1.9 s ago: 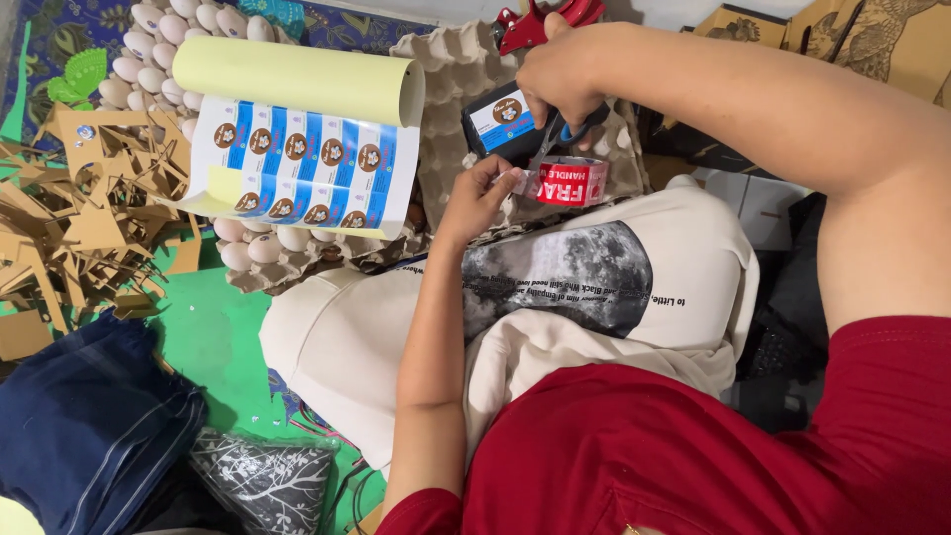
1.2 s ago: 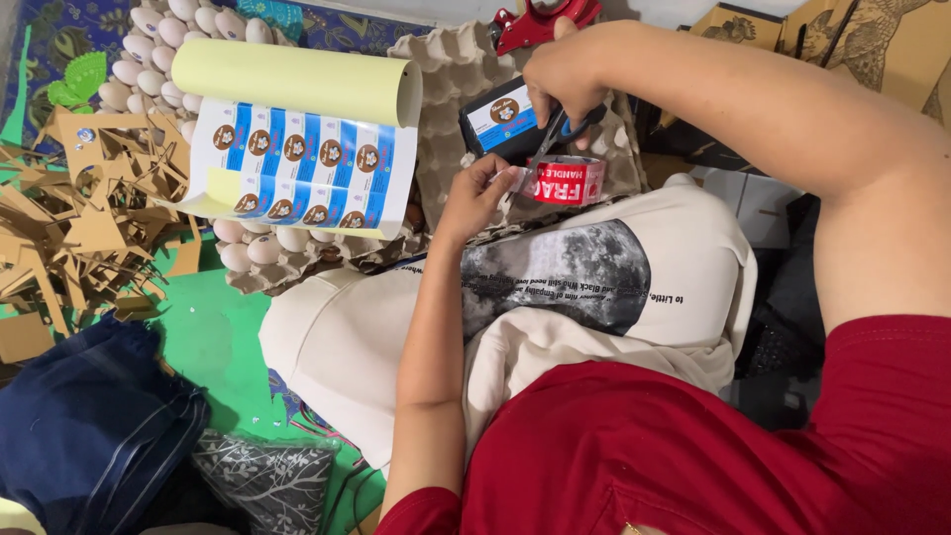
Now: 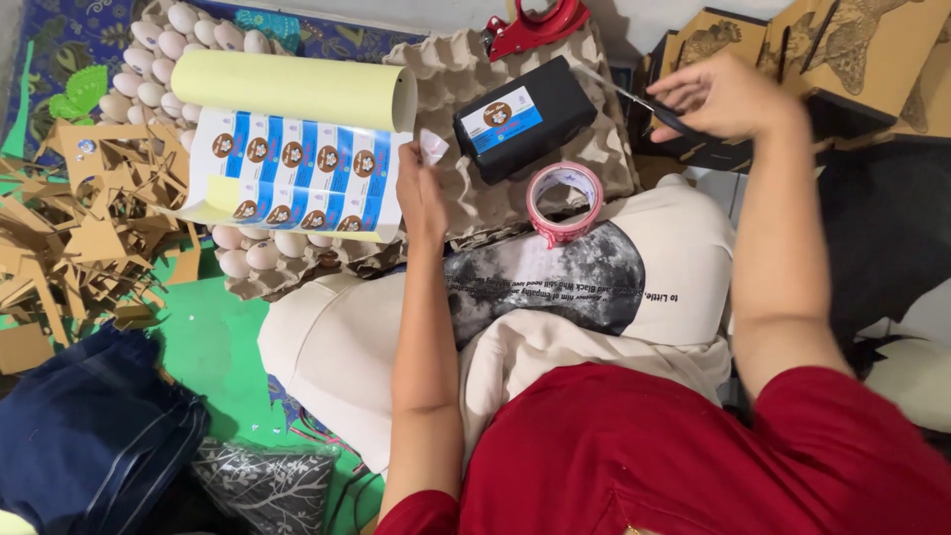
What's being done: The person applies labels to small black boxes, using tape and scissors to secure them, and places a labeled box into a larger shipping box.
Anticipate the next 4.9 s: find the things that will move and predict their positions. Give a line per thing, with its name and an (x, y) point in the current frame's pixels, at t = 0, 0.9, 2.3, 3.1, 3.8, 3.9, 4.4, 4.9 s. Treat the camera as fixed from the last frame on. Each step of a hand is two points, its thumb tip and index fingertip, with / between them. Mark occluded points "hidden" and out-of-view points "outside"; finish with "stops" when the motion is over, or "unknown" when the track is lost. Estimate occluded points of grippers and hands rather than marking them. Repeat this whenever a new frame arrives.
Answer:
black-handled scissors: (651, 107) (584, 139) hidden hidden hidden hidden (622, 138) (622, 138)
red and white fragile tape roll: (565, 201) (565, 201) (569, 130) (563, 148) (598, 184) (610, 188) (604, 196) (594, 188)
crumpled scrap of tape: (432, 146) (445, 170) hidden (435, 186) (435, 186) (435, 186) hidden hidden
left hand: (429, 172)/(431, 150) (439, 175)/(437, 158) (436, 151)/(453, 152) (509, 169)/(514, 173) (521, 170)/(521, 177) (512, 155)/(519, 155) (520, 45)/(515, 42) (523, 51)/(520, 48)
right hand: (666, 140)/(652, 91) (591, 142)/(595, 132) (597, 141)/(614, 118) (580, 145)/(613, 149) (620, 189)/(634, 171) (622, 193)/(637, 174) (594, 207)/(614, 166) (586, 199)/(598, 161)

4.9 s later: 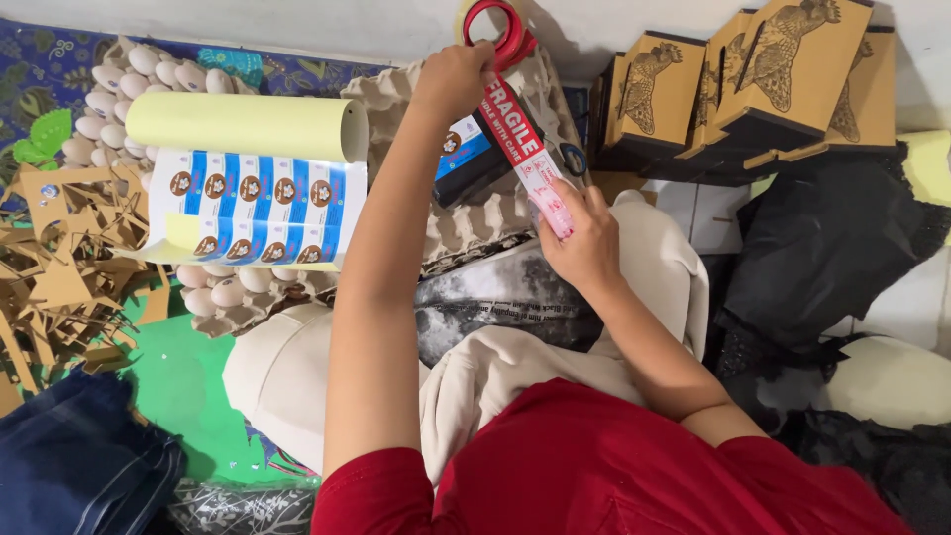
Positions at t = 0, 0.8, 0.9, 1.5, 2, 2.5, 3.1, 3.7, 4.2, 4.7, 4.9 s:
red and white fragile tape roll: (553, 205) (545, 201) (545, 202) (545, 202) (543, 205) (540, 206) (542, 204) (505, 221) (485, 229) (482, 239) (481, 241)
small black box with blue label: (480, 152) (480, 152) (480, 152) (480, 152) (480, 152) (480, 152) (483, 153) (465, 150) (456, 146) stops
left hand: (483, 75)/(480, 73) (484, 78)/(480, 78) (483, 79)/(480, 79) (483, 89)/(482, 88) (484, 107)/(484, 104) (458, 82)/(469, 82) (519, 210)/(484, 88) (440, 199)/(448, 130) (475, 206)/(478, 216) (470, 214)/(474, 234) (468, 211)/(474, 233)
right hand: (546, 216)/(554, 180) (542, 214)/(550, 178) (542, 213)/(549, 177) (544, 215)/(551, 179) (540, 219)/(547, 186) (540, 220)/(547, 188) (542, 219)/(548, 184) (487, 247)/(507, 193) (513, 187)/(516, 166) (479, 158)/(483, 134) (473, 182)/(483, 136)

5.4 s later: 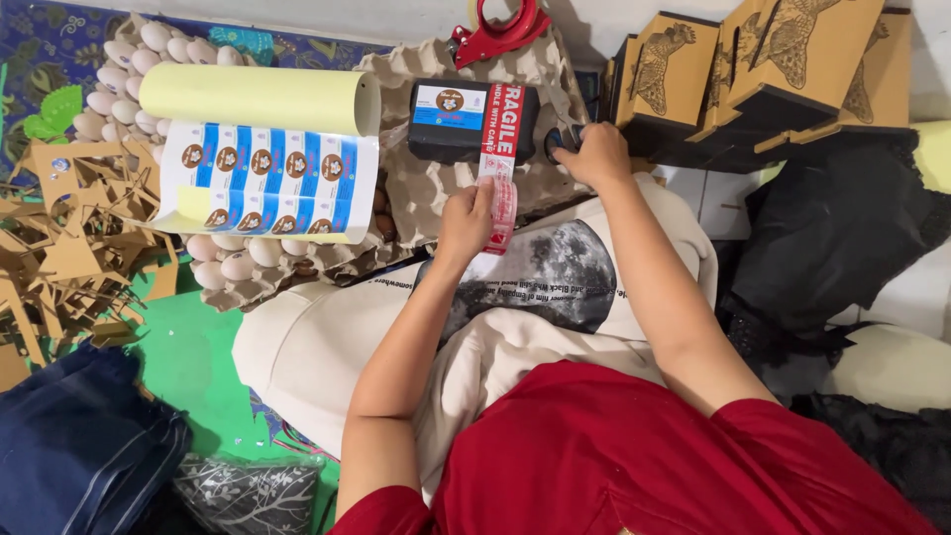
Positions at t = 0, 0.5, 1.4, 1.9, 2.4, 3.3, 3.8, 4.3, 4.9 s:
black-handled scissors: (562, 140) (597, 137) (568, 173) (567, 173) (553, 171) stops
left hand: (488, 182)/(494, 210) (498, 191)/(465, 177) (497, 189)/(487, 183) stops
right hand: (553, 155)/(579, 142) (615, 152)/(609, 147) (590, 181)/(599, 186) (588, 179)/(597, 183) (571, 179)/(579, 182) (568, 182)/(573, 183) stops

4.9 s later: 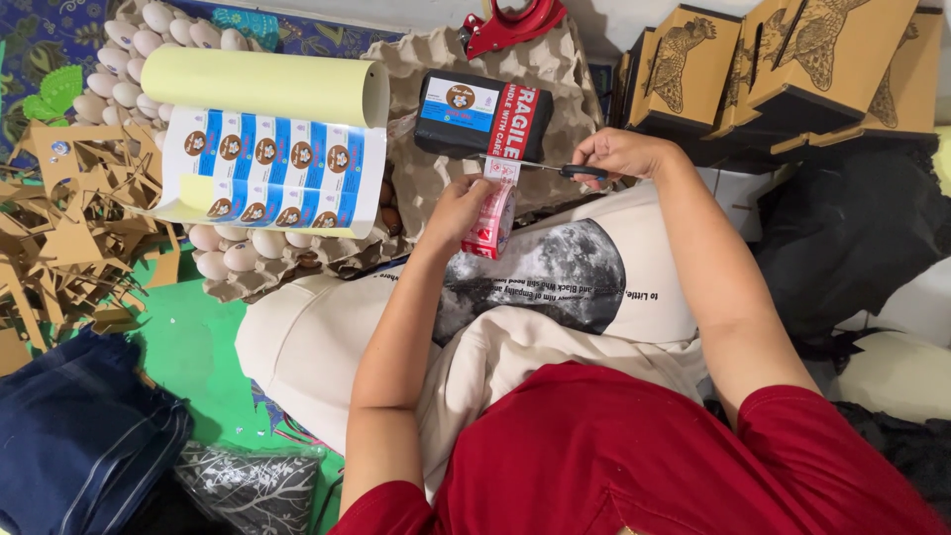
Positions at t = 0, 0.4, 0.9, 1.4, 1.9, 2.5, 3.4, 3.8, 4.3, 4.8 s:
black-handled scissors: (556, 168) (556, 168) (552, 168) (553, 168) (558, 172) (539, 176) hidden hidden (543, 190) (543, 190)
red and white fragile tape roll: (489, 220) (489, 220) (487, 220) (487, 219) (486, 221) (441, 196) (482, 203) (489, 201) (501, 195) (506, 194)
left hand: (500, 186)/(496, 184) (500, 186)/(496, 184) (498, 184)/(496, 184) (498, 185)/(496, 185) (492, 186)/(492, 188) (427, 159)/(430, 151) (486, 188)/(481, 152) (488, 194)/(465, 134) (501, 198)/(470, 126) (509, 200)/(475, 129)
right hand: (576, 183)/(576, 179) (574, 182)/(576, 178) (570, 182)/(574, 179) (571, 182)/(576, 179) (576, 183)/(579, 182) (564, 187)/(558, 168) (488, 153)/(495, 146) (499, 135)/(505, 145) (507, 127)/(511, 144) (515, 137)/(517, 139)

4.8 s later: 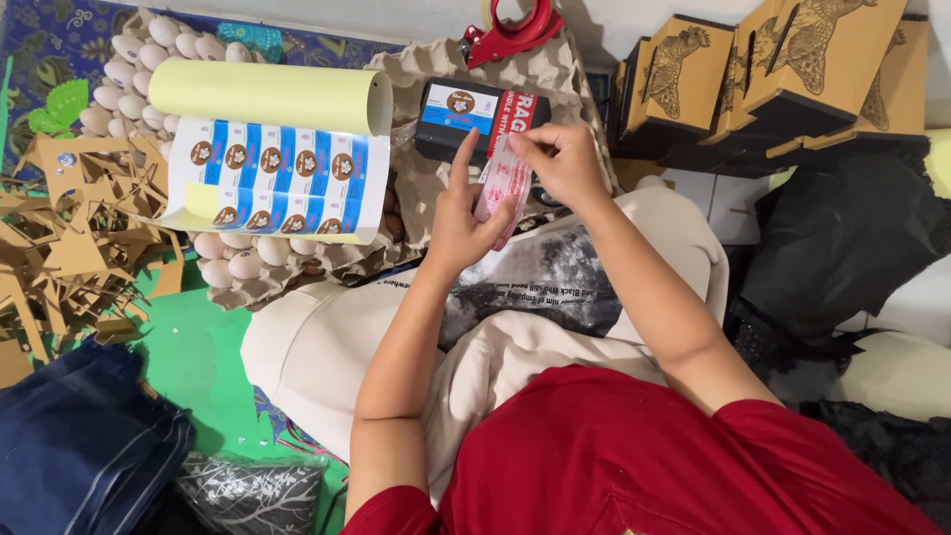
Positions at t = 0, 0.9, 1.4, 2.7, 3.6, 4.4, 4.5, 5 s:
red and white fragile tape roll: (502, 196) (564, 144) (579, 59) (560, 73) stops
small black box with blue label: (481, 122) (481, 122) (481, 122) (489, 175) (438, 154) (385, 144) (397, 145) (438, 150)
left hand: (506, 202)/(471, 132) (535, 204)/(462, 136) (467, 174)/(421, 134) (468, 167)/(432, 117) (373, 150)/(381, 125) (314, 168)/(353, 146) (317, 166)/(359, 140) (380, 146)/(421, 139)
right hand: (511, 141)/(512, 142) (547, 168)/(568, 155) (575, 101)/(580, 92) (516, 138)/(500, 120) (518, 118)/(502, 96) (472, 194)/(474, 190) (476, 195)/(475, 196) (491, 204)/(501, 208)

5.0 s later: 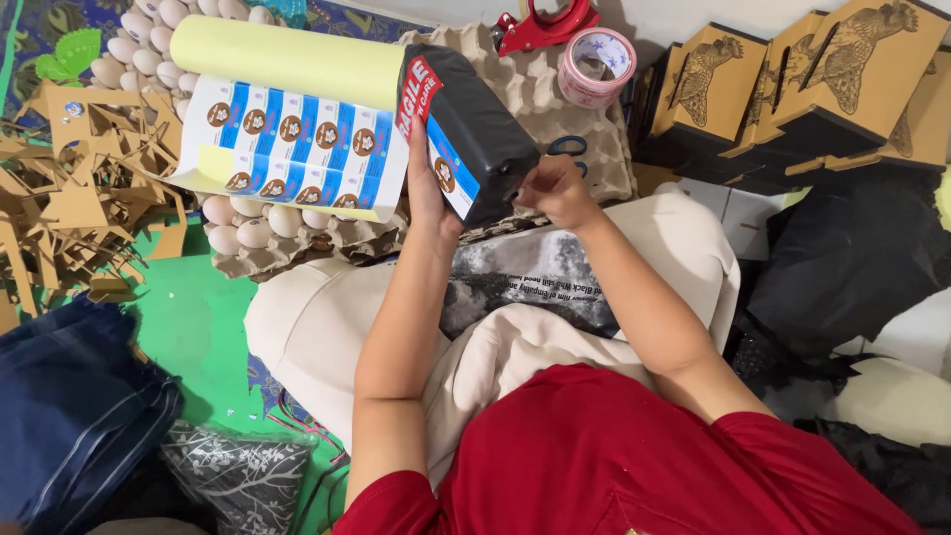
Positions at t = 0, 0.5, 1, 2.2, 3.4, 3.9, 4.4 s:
small black box with blue label: (465, 134) (474, 129) (472, 135) (503, 147) (487, 116) stops
crumpled scrap of tape: hidden hidden (551, 198) (567, 158) (604, 143) (583, 142) (571, 145)
left hand: (407, 124)/(447, 121) (416, 116)/(473, 112) (426, 144)/(416, 123) (521, 164)/(464, 103) (502, 189)/(518, 125) (558, 189)/(530, 139) (545, 176)/(545, 177)
right hand: (511, 194)/(521, 199) (523, 178)/(533, 188) (544, 158)/(555, 174) (554, 156)/(564, 135) (606, 115)/(617, 109) (604, 117)/(599, 110) (605, 112)/(602, 118)

